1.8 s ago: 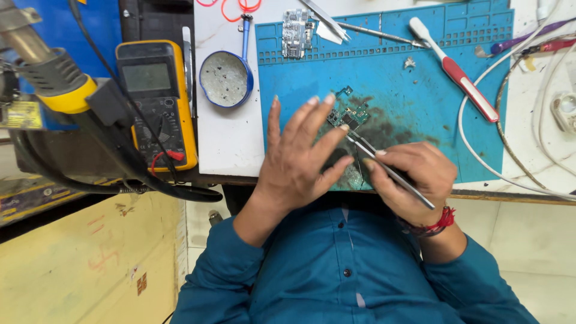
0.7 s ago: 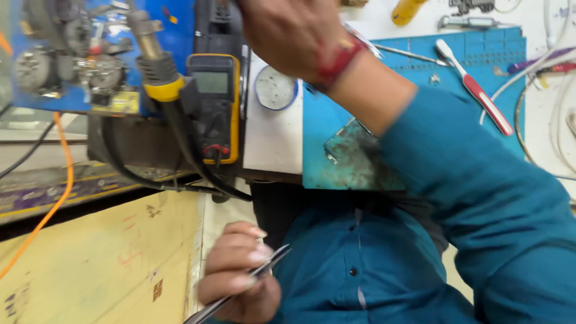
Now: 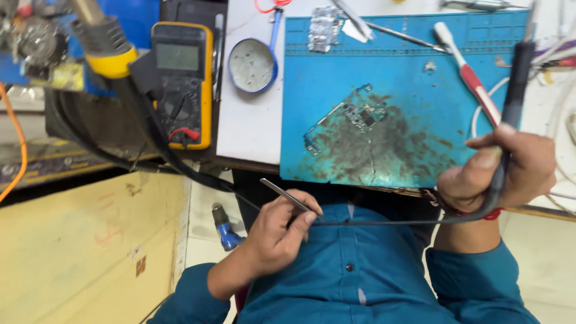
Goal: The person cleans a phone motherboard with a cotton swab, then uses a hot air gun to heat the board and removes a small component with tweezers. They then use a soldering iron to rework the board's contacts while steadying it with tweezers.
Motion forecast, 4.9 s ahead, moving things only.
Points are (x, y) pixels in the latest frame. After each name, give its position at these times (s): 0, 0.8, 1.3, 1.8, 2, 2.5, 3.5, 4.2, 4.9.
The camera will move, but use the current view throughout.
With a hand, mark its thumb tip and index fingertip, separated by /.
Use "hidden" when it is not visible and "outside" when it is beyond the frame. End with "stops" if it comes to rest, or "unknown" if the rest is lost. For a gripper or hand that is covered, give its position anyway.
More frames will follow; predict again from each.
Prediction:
metal tweezers: (291, 198) (241, 202) (221, 204) hidden hidden hidden (294, 116) (326, 126) (329, 125)
grey and black soldering iron: (513, 106) (291, 149) (182, 148) (208, 170) (209, 192) (339, 140) (427, 155) (429, 171) (429, 171)
left hand: (309, 214)/(314, 215) (250, 194)/(250, 190) (227, 204)/(230, 199) (222, 212)/(222, 207) (220, 207)/(220, 200) (208, 236)/(208, 226) (322, 121)/(325, 108) (352, 127)/(347, 117) (356, 128)/(350, 119)
right hand: (486, 146)/(505, 128) (289, 184)/(284, 182) (218, 196)/(197, 184) (246, 202)/(227, 197) (235, 208)/(209, 200) (274, 185)/(298, 180) (401, 143)/(418, 133) (407, 148)/(417, 152) (407, 147)/(418, 152)

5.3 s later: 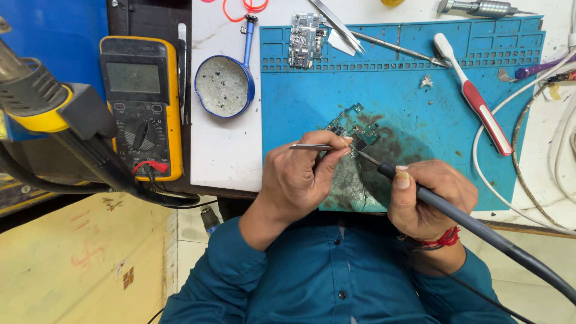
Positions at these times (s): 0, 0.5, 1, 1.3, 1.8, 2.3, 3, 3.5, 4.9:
metal tweezers: (316, 147) (318, 146) (318, 145) (318, 145) (317, 149) (321, 145) (319, 145) (319, 145) (279, 170)
grey and black soldering iron: (425, 194) (427, 196) (426, 196) (427, 196) (437, 178) (436, 183) (430, 184) (430, 184) (377, 168)
green phone motherboard: (356, 130) (356, 129) (356, 129) (356, 129) (355, 129) (354, 129) (355, 129) (356, 129) (345, 159)
left hand: (346, 148)/(339, 140) (346, 147)/(340, 140) (347, 147)/(339, 139) (348, 148)/(339, 141) (347, 150)/(341, 140) (348, 149)/(343, 140) (347, 148)/(342, 139) (348, 147)/(341, 139) (297, 176)/(293, 162)
right hand: (403, 167)/(411, 171) (401, 173)/(409, 171) (401, 172)/(408, 171) (400, 171)/(408, 171) (416, 161)/(430, 150) (409, 160)/(414, 163) (399, 158)/(406, 164) (401, 157)/(406, 162) (351, 154)/(360, 126)

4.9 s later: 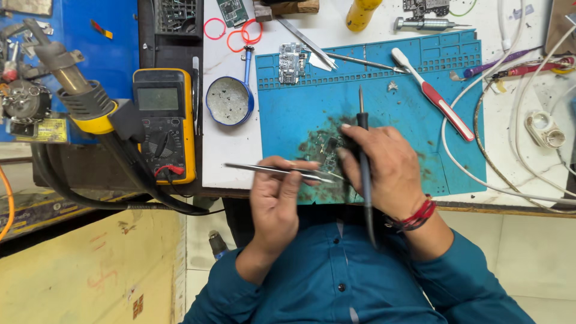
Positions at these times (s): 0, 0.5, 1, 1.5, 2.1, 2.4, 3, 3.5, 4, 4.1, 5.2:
metal tweezers: (279, 171) (258, 174) (279, 164) (292, 152) (294, 155) (294, 155) (295, 156) (295, 157) (295, 157) (295, 157) (292, 153)
grey and black soldering iron: (364, 162) (350, 166) (408, 158) (399, 169) (393, 168) (394, 169) (399, 173) (395, 172) (396, 172) (395, 173) (390, 159)
left hand: (295, 175)/(290, 164) (280, 166)/(272, 152) (310, 155)/(307, 145) (318, 147)/(315, 140) stops
right hand: (341, 153)/(345, 126) (323, 174)/(330, 133) (383, 138)/(400, 115) (369, 149)/(373, 150) (364, 149)/(369, 150) (364, 150)/(369, 151) (370, 155)/(375, 154) (366, 153)/(372, 154) (367, 155)/(373, 155) (368, 155)/(374, 155) (365, 145)/(386, 121)

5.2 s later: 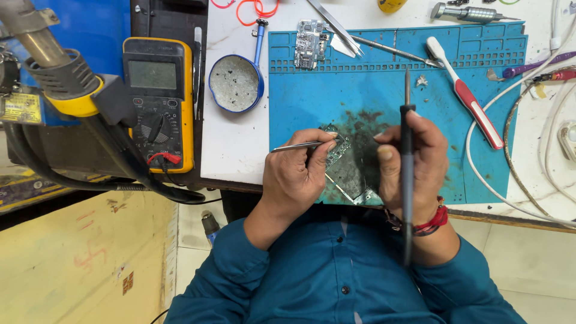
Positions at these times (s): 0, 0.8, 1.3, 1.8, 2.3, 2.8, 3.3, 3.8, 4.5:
grey and black soldering iron: (407, 162) (407, 187) (406, 187) (405, 187) (406, 187) (405, 188) (405, 188) (404, 188) (422, 175)
right hand: (380, 145)/(407, 120) (377, 167)/(387, 167) (375, 166)/(384, 165) (374, 166)/(384, 166) (375, 165)/(385, 164) (375, 165)/(384, 166) (374, 165)/(384, 166) (375, 165)/(383, 165) (392, 155)/(406, 143)

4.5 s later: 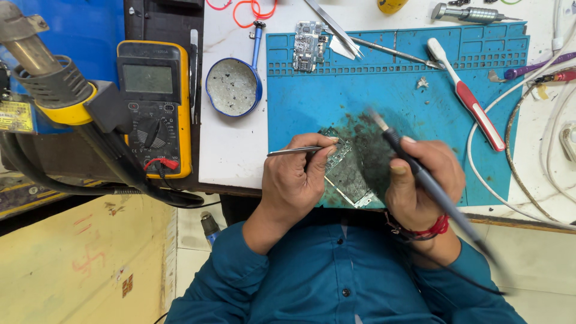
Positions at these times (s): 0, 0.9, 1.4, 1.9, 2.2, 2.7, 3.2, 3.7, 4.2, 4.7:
grey and black soldering iron: (423, 178) (408, 189) stops
right hand: (393, 158)/(406, 146) (377, 170)/(387, 168) stops

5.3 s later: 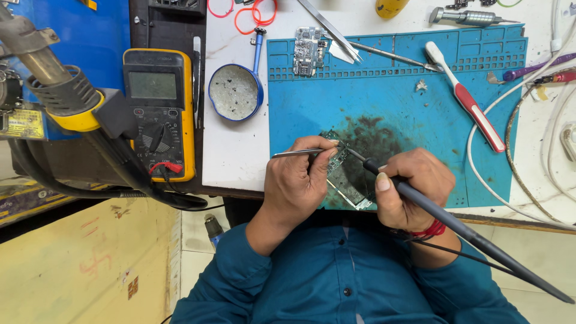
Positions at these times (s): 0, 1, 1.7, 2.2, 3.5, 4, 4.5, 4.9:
grey and black soldering iron: (408, 191) (407, 189) (406, 191) (410, 194) (406, 192) (404, 193) (422, 182) (416, 186)
right hand: (379, 172)/(389, 171) (378, 170)/(387, 169) (377, 172)/(388, 170) (379, 174)/(390, 172) (377, 173)/(388, 171) (376, 174)/(385, 172) (399, 159)/(414, 145) (388, 156)/(411, 148)

